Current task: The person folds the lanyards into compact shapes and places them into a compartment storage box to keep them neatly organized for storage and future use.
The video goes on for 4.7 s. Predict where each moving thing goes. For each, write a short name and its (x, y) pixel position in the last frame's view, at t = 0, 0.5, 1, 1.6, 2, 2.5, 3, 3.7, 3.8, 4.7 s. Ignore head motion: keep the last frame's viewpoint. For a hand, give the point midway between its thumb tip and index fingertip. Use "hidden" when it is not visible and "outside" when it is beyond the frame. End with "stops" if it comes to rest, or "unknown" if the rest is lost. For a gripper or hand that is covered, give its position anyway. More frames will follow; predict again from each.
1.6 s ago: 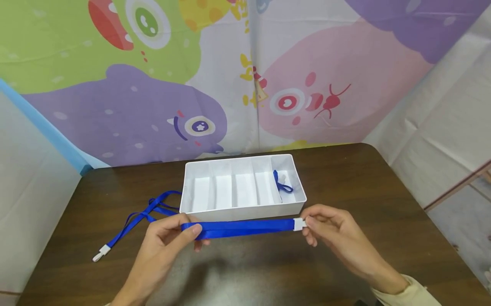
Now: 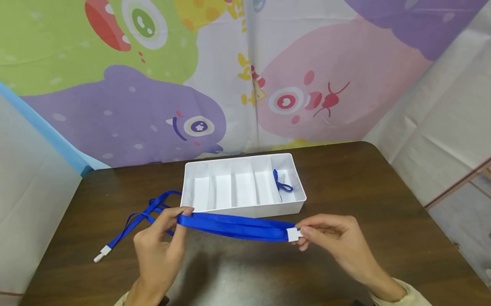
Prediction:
blue lanyard with white clip: (239, 227) (246, 224) (244, 230) (247, 229) (250, 226) (253, 231) (258, 239) (251, 250) (250, 244) (246, 238)
left hand: (191, 207) (203, 220) (198, 240) (196, 228) (198, 221) (197, 238) (202, 256) (206, 270) (204, 264) (210, 238)
right hand: (296, 226) (302, 208) (303, 215) (300, 220) (305, 217) (307, 215) (307, 216) (301, 210) (300, 210) (286, 218)

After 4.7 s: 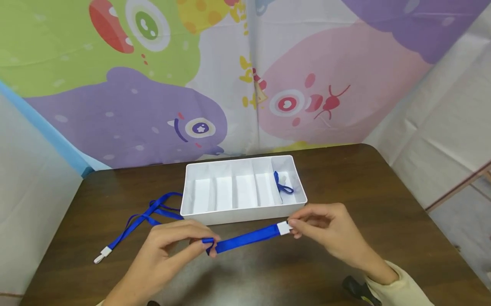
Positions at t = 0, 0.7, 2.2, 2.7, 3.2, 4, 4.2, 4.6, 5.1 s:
blue lanyard with white clip: (247, 239) (250, 233) (251, 230) (253, 224) (252, 233) (260, 243) (254, 247) (257, 244) (259, 240)
left hand: (211, 239) (233, 234) (249, 222) (235, 226) (226, 238) (234, 251) (234, 255) (238, 255) (249, 247)
right hand: (287, 220) (275, 222) (266, 224) (277, 220) (277, 223) (278, 229) (278, 228) (272, 228) (265, 233)

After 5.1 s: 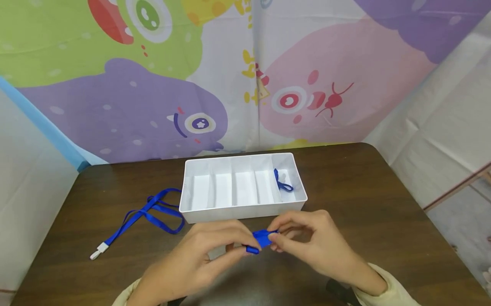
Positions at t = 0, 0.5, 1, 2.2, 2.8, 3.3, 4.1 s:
blue lanyard with white clip: (261, 239) (258, 234) (257, 233) (255, 240) (245, 264) (259, 191) (239, 180)
left hand: (251, 246) (256, 233) (252, 230) (252, 239) (240, 261) (207, 215) (206, 219)
right hand: (267, 231) (264, 229) (258, 229) (255, 235) (248, 260) (261, 193) (245, 181)

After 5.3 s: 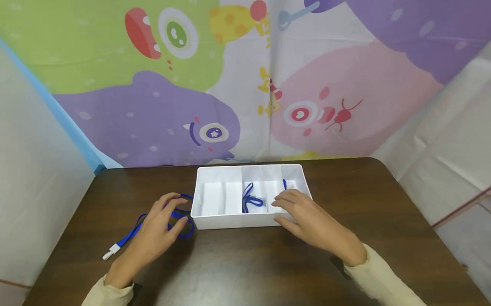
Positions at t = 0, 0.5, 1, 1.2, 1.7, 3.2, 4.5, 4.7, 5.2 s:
blue lanyard with white clip: (175, 216) (171, 214) (175, 222) (175, 233) (235, 243) (307, 264) (295, 246) (288, 248) (279, 246)
left hand: (187, 208) (153, 220) (161, 214) (178, 213) (216, 214) (245, 234) (212, 237) (202, 233) (186, 227)
right hand: (270, 209) (273, 232) (262, 228) (258, 228) (233, 238) (251, 224) (286, 245) (292, 245) (296, 248)

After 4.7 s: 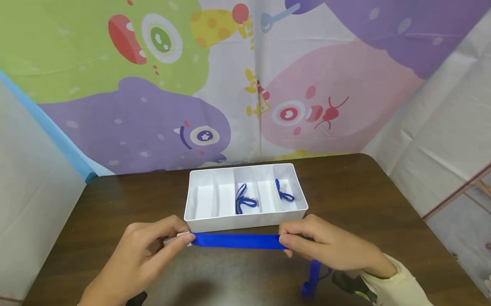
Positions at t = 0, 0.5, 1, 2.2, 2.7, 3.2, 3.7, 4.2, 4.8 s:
blue lanyard with white clip: (253, 242) (249, 242) (242, 242) (237, 240) (230, 250) (227, 246) (227, 241) (232, 235) (231, 236)
left hand: (191, 236) (176, 230) (162, 226) (153, 228) (146, 233) (135, 236) (119, 233) (122, 236) (123, 245)
right hand: (281, 243) (286, 246) (286, 249) (294, 244) (292, 256) (297, 247) (325, 245) (341, 230) (336, 218)

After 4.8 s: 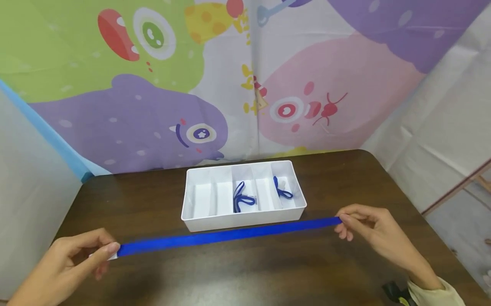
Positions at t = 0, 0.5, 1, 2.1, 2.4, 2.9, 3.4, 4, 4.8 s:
blue lanyard with white clip: (229, 235) (217, 251) (212, 266) (218, 284) (216, 266) (224, 259) (224, 251) (225, 252) (230, 248)
left hand: (119, 247) (89, 270) (96, 280) (189, 281) (166, 262) (155, 246) (149, 245) (150, 246) (133, 240)
right hand: (334, 216) (325, 221) (312, 232) (232, 280) (249, 265) (266, 255) (276, 249) (277, 243) (296, 244)

